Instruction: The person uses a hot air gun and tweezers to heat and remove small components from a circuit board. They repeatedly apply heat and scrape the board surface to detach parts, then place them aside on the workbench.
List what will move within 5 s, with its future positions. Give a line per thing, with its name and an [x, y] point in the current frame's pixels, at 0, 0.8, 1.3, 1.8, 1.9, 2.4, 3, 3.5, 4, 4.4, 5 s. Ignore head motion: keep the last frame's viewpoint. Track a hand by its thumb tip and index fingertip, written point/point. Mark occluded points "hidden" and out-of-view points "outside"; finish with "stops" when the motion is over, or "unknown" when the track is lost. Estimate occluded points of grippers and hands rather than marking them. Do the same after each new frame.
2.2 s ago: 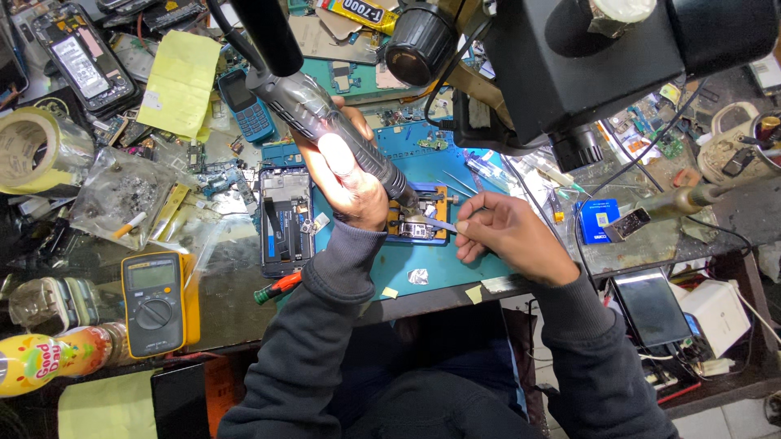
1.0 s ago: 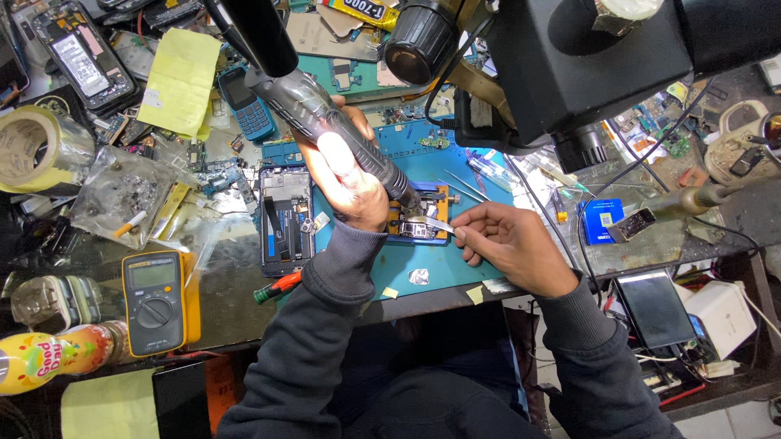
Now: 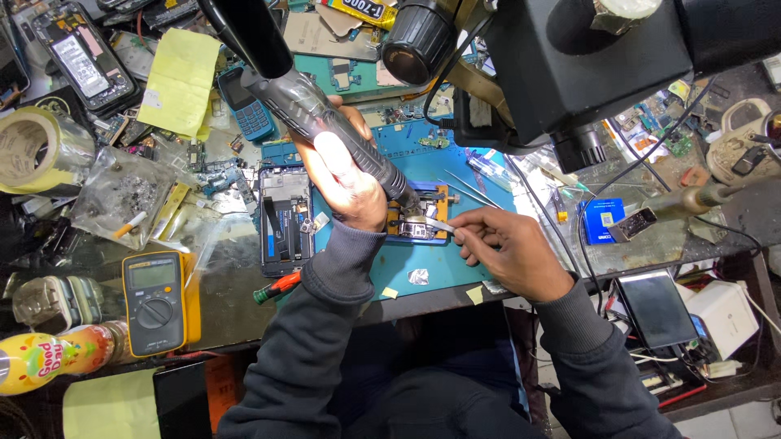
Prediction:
black hot air gun: [332, 129] [333, 129] [332, 129] [329, 127] [329, 127] [322, 124] [323, 124] [314, 121] [322, 124] [320, 122] [311, 120]
left hand: [316, 137]/[328, 95] [319, 137]/[324, 94] [314, 138]/[326, 94] [313, 137]/[322, 93] [314, 138]/[322, 94] [307, 137]/[324, 99] [307, 131]/[321, 94] [301, 131]/[312, 92] [306, 132]/[320, 93] [295, 122]/[319, 94] [277, 117]/[310, 95]

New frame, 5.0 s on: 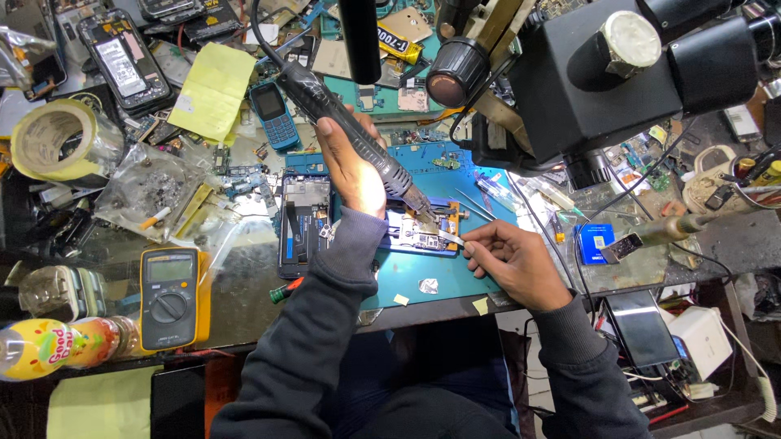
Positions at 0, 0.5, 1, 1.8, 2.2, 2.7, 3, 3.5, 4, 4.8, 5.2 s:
black hot air gun: [350, 132] [351, 129] [344, 135] [337, 137] [333, 134] [331, 134] [332, 131] [331, 132] [330, 129] [340, 135] [341, 139]
thin flat metal blade: [454, 239] [454, 238] [461, 239] [477, 260] stops
metal tweezers: [477, 207] [477, 207] [477, 207] [485, 214] [504, 214] [516, 220] [514, 222] [512, 225] [512, 227] [497, 250] [498, 249]
left hand: [321, 126]/[350, 110] [325, 125]/[354, 107] [312, 130]/[343, 107] [301, 131]/[337, 109] [301, 131]/[337, 109] [302, 130]/[339, 112] [301, 129]/[340, 111] [302, 128]/[339, 112] [303, 123]/[342, 112] [320, 116]/[338, 112] [325, 117]/[340, 113]
right hand: [467, 248]/[463, 237] [468, 246]/[464, 236] [481, 242]/[473, 231] [502, 235]/[498, 221] [497, 215]/[501, 208] [518, 215]/[509, 215] [508, 225]/[508, 216] [506, 222]/[504, 217] [507, 221]/[508, 218] [483, 238]/[485, 233] [484, 235]/[486, 234]

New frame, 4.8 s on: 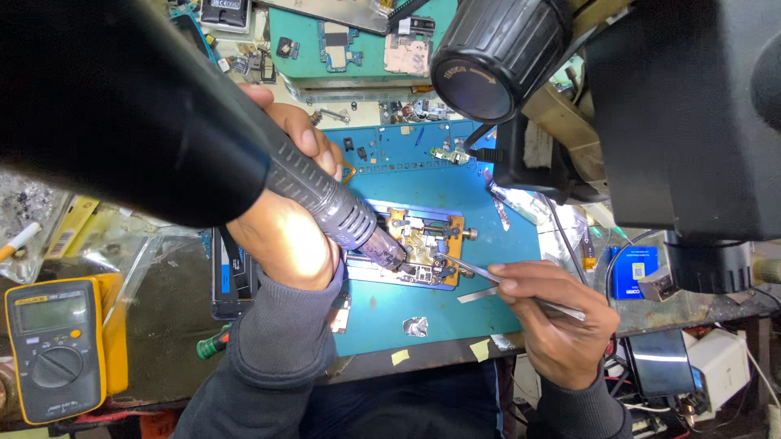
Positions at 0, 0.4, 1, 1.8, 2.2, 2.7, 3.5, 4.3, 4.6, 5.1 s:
black hot air gun: [275, 156] [279, 161] [280, 166] [286, 171] [285, 169] [286, 172] [278, 163] [295, 185] stops
metal tweezers: [512, 287] [514, 286] [519, 271] [516, 276] [514, 274] [516, 276] [513, 280] [522, 274] [520, 271] [528, 270]
left hand: [227, 130]/[272, 107] [242, 127]/[277, 108] [234, 127]/[276, 109] [239, 126]/[281, 106] [237, 131]/[278, 105] [244, 138]/[312, 165] [223, 138]/[280, 109] [262, 139]/[301, 161] [259, 136]/[302, 157] [269, 139]/[302, 159]
right hand: [499, 285]/[503, 284] [501, 284]/[505, 285] [512, 278]/[517, 267] [502, 275]/[506, 273] [498, 274]/[503, 271] [504, 275]/[506, 272] [497, 280]/[502, 277] [510, 278]/[513, 272] [508, 274]/[510, 267] [517, 268]/[518, 262]

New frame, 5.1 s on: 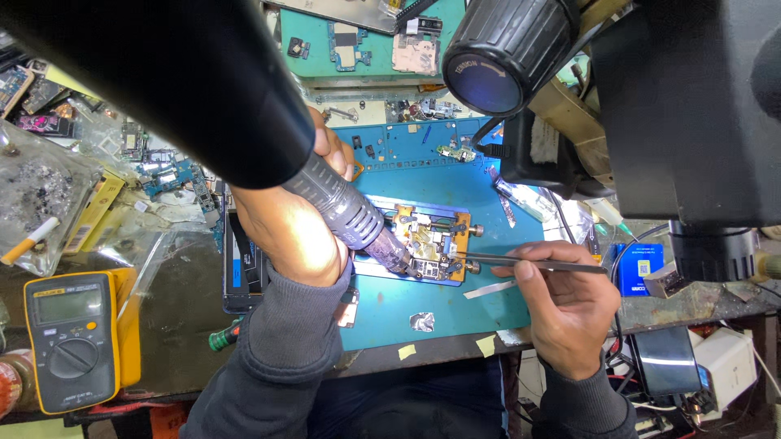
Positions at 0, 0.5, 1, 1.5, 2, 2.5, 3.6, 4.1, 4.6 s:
black hot air gun: [307, 177] [306, 174] [299, 162] [303, 169] [308, 169] [310, 173] [302, 162] [291, 160] [284, 165]
metal tweezers: [531, 263] [531, 264] [523, 260] [523, 266] [523, 272] [523, 277] [515, 270] [535, 270] [515, 282]
left hand: [280, 130]/[312, 151] [282, 127]/[304, 147] [253, 122]/[305, 104] [258, 121]/[304, 111] [268, 124]/[311, 114] [255, 122]/[310, 141] [238, 108]/[317, 153] [216, 121]/[301, 101] [204, 132]/[296, 105]
right hand: [521, 262]/[521, 256] [514, 265]/[517, 258] [508, 258]/[508, 255] [508, 266]/[513, 259] [507, 270]/[511, 263] [508, 275]/[511, 270] [505, 265]/[513, 264] [523, 263]/[536, 255] [496, 293]/[490, 294]

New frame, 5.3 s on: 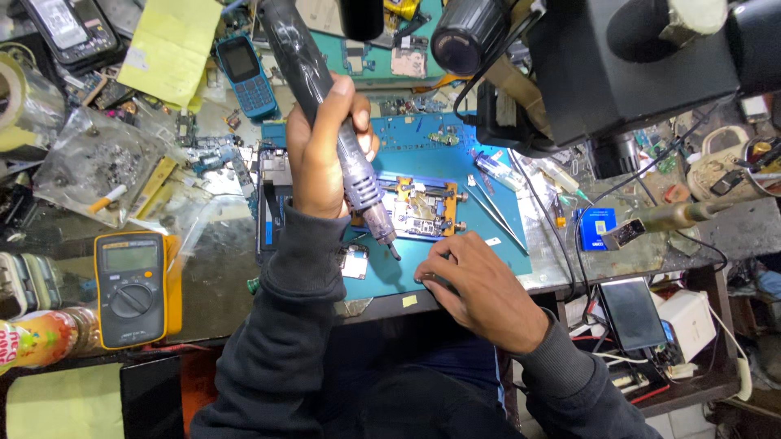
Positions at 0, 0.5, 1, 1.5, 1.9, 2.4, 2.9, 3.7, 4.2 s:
black hot air gun: [327, 116] [332, 115] [353, 113] [351, 121] [353, 122] [364, 132] [365, 136] stops
small piece of foil tape: [425, 273] [427, 222] [430, 150] [420, 137] [423, 141] [435, 148] stops
left hand: [348, 86]/[347, 97] [367, 99]/[356, 87] [415, 135]/[385, 101] [417, 141]/[383, 104] [422, 154]/[392, 113] [422, 153]/[397, 115] [422, 147]/[396, 119] [427, 156]/[402, 123] [428, 161]/[402, 123]
right hand: [426, 283]/[419, 277] [435, 266]/[428, 265] [443, 162]/[449, 139] [429, 153]/[436, 129] [437, 149]/[440, 135] [535, 189]/[513, 168] [435, 150]/[440, 137] [445, 147]/[447, 143] [439, 155]/[445, 141]

